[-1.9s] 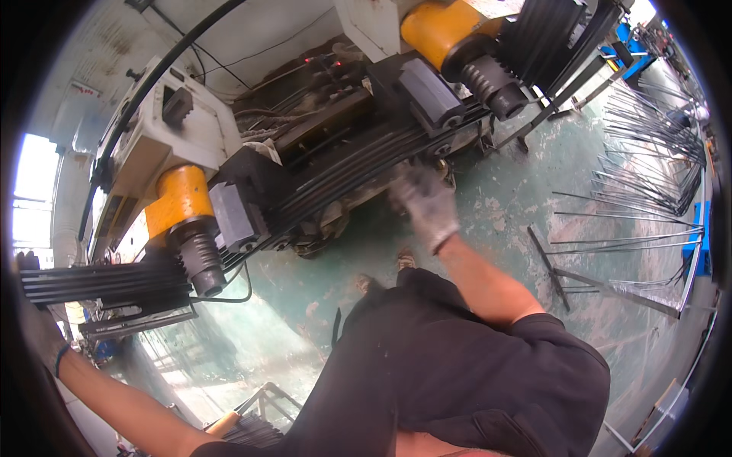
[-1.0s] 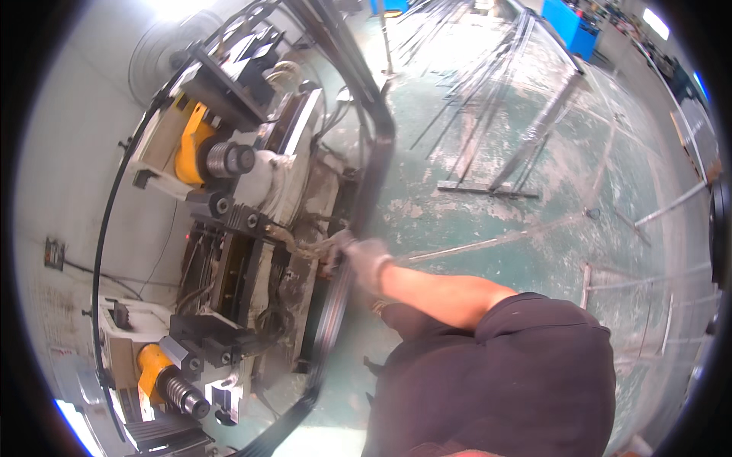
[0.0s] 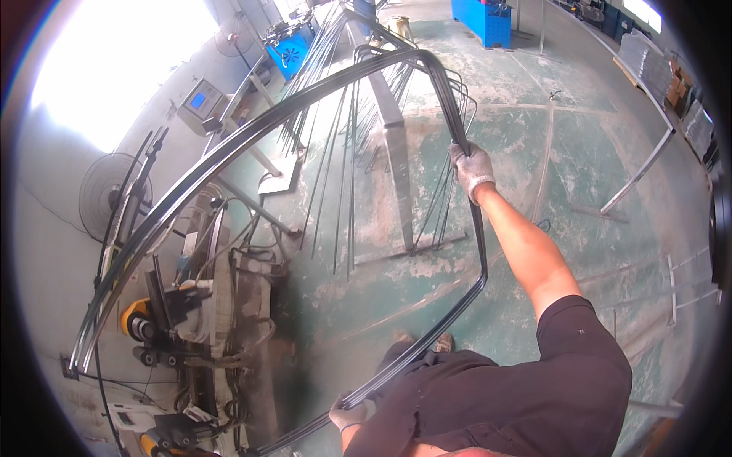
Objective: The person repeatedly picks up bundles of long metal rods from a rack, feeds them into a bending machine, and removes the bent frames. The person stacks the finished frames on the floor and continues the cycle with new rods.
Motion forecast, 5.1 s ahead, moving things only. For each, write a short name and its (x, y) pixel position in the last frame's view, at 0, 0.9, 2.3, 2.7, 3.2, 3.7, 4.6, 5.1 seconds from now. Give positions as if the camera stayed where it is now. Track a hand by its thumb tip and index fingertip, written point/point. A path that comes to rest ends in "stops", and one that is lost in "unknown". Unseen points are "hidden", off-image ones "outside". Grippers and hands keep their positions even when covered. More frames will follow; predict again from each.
bundle of U-shaped dark metal rods: (471, 185) (431, 92) (376, 36) (369, 27) (361, 18) (359, 13) hidden hidden
large stack of bent metal rod frames: (372, 80) (372, 80) outside outside outside stops
left hand: (340, 398)/(341, 393) (345, 99)/(337, 97) (367, 48)/(352, 49) (361, 38)/(347, 39) (355, 25)/(346, 25) (353, 20)/(345, 22) (351, 19)/(343, 17) (363, 38)/(349, 32)
right hand: (451, 146)/(453, 153) (421, 87)/(418, 83) (361, 30)/(358, 19) (356, 21)/(354, 11) (352, 14)/(350, 6) (352, 11)/(349, 3) (378, 46)/(377, 43) (382, 66)/(381, 68)

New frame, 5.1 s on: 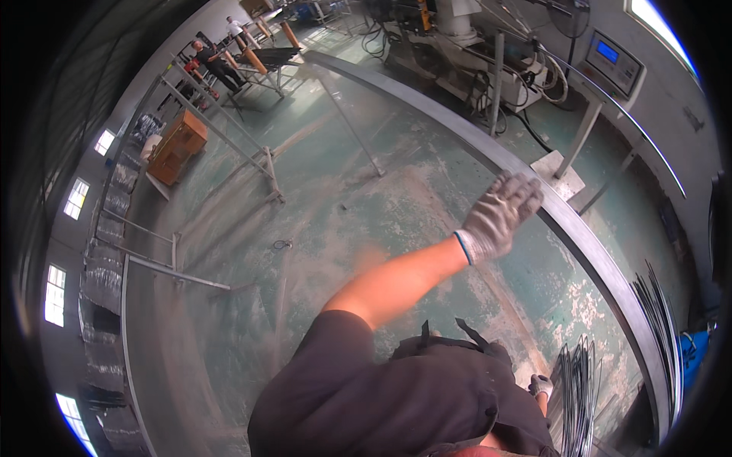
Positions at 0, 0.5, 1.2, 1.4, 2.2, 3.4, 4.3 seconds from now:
left hand: (513, 220)/(541, 189) (346, 279)/(345, 277) (295, 243)/(297, 247) (267, 205)/(270, 207) (267, 155)/(269, 158) (252, 62)/(252, 62) (251, 50)/(249, 50)
right hand: (533, 375)/(536, 375) (494, 295)/(495, 298) (401, 179)/(406, 180) (384, 172)/(391, 173) (315, 107)/(322, 107) (300, 66)/(306, 67) (292, 57)/(298, 54)

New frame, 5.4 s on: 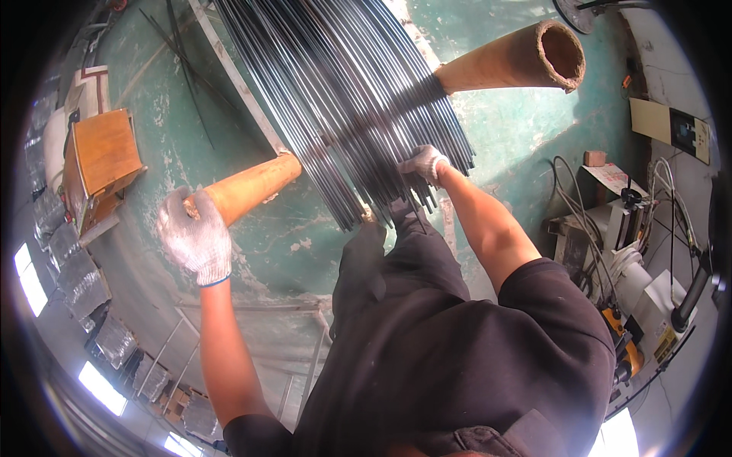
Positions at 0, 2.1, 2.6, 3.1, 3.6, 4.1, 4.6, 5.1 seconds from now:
bundle of long dark metal rods: hidden (506, 371) (567, 384) (587, 376) (593, 373) (593, 364) (593, 362) (591, 369)
left hand: (196, 194)/(184, 189) (550, 336)/(550, 336) (598, 387)/(601, 384) (657, 306)/(653, 308) (665, 268)/(663, 270) (642, 263)/(645, 257) (642, 274)/(645, 268) (648, 258)/(650, 254)
right hand: (408, 181)/(407, 162) (496, 392)/(498, 393) (548, 385)/(550, 383) (567, 392)/(570, 388) (578, 390)/(580, 387) (581, 388)/(583, 384) (590, 379)/(588, 373) (581, 392)/(582, 387)

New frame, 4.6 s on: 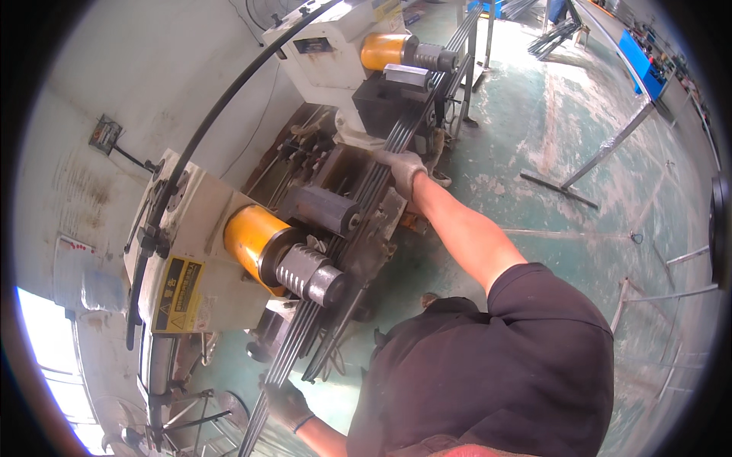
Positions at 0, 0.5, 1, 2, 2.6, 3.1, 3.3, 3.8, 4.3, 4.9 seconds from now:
bundle of long dark metal rods: (366, 203) (373, 190) (367, 193) (367, 212) (338, 247) (323, 281) (313, 292) (343, 254) (385, 159) (385, 159)
left hand: (269, 382)/(262, 376) (262, 393)/(256, 385) (265, 380)/(269, 369) (267, 389)/(267, 376) (240, 454)/(238, 450) outside outside outside (330, 425)/(338, 417) (375, 365)/(376, 364)
right hand: (377, 151)/(378, 157) (402, 115)/(397, 123) (389, 135)/(387, 144) (423, 120)/(406, 131) (450, 278)/(458, 284) (434, 293)/(446, 292) (423, 299)/(435, 300) (414, 326)/(424, 326) (438, 330)/(446, 330) (484, 257)/(487, 263)

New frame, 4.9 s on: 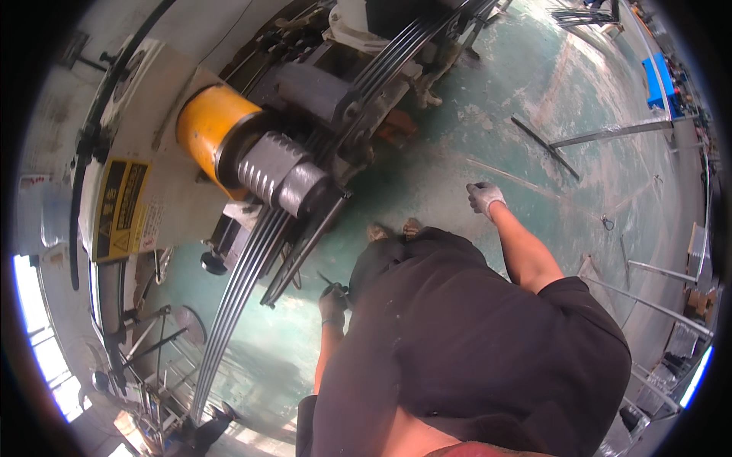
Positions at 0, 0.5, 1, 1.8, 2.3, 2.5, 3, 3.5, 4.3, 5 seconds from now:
bundle of long dark metal rods: (352, 101) (352, 101) (352, 101) (352, 101) (352, 101) (352, 101) (352, 101) (352, 101) (352, 101) (327, 62)
left hand: (336, 284)/(336, 282) (308, 256)/(310, 256) (384, 228)/(382, 228) (438, 280)/(435, 280) (505, 273)/(496, 273) (509, 273)/(501, 272) (491, 263)/(482, 260) (467, 284)/(461, 281) (478, 396)/(415, 397) unknown
right hand: (467, 187)/(468, 194) (472, 191)/(479, 200) (451, 123)/(456, 130) (516, 190)/(517, 192) (556, 206)/(554, 207) (567, 217)/(566, 219) (562, 198)/(560, 198) (555, 188)/(555, 192) (528, 160)/(523, 161) (387, 35)/(371, 35)

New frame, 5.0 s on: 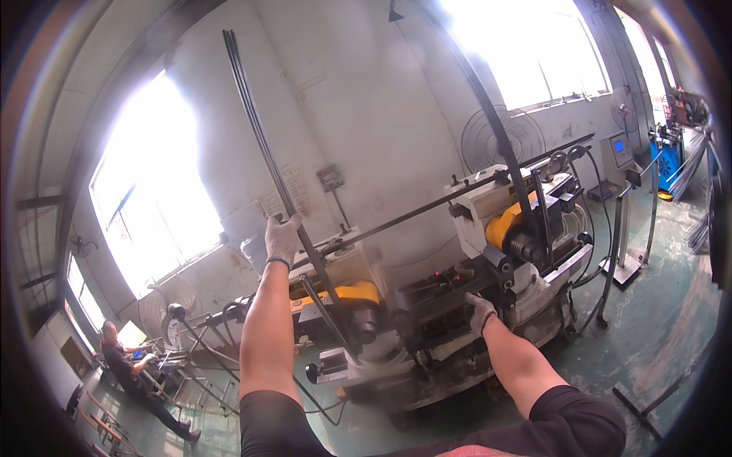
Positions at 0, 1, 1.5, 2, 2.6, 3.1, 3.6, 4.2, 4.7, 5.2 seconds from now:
bundle of long dark metal rods: (440, 303) (444, 304) (444, 311) (448, 313) (507, 375) (568, 413) hidden hidden hidden hidden
left hand: (297, 216)/(284, 216) (291, 220)/(287, 215) (285, 223)/(280, 221) (273, 226)/(267, 219) (286, 294)/(283, 286) (359, 352)/(356, 344) (506, 442)/(510, 441) (611, 430)/(616, 427) (651, 414)/(651, 416) (653, 400)/(645, 404)
right hand: (468, 294)/(467, 293) (470, 287)/(462, 287) (466, 291)/(455, 291) (470, 291)/(464, 292) (522, 353)/(516, 353) (589, 381)/(582, 387) unknown

